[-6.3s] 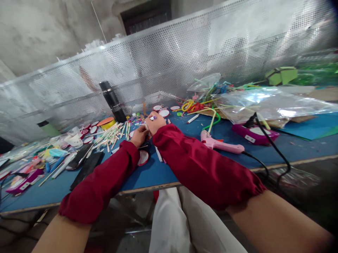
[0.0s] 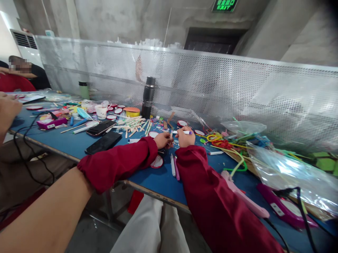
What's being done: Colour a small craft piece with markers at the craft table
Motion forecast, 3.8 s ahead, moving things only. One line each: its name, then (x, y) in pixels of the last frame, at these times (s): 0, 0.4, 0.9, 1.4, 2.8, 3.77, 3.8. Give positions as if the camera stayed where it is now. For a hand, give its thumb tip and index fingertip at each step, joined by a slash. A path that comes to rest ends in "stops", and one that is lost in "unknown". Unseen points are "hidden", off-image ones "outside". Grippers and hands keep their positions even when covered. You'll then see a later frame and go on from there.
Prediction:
white marker with purple end: (183, 132) (183, 132) (184, 132) (184, 132) (182, 143) stops
right hand: (180, 131)/(178, 133) (180, 130)/(178, 133) (180, 130)/(179, 133) (180, 130)/(179, 133) (185, 143)/(183, 137) (193, 161)/(192, 164) (193, 162)/(192, 165)

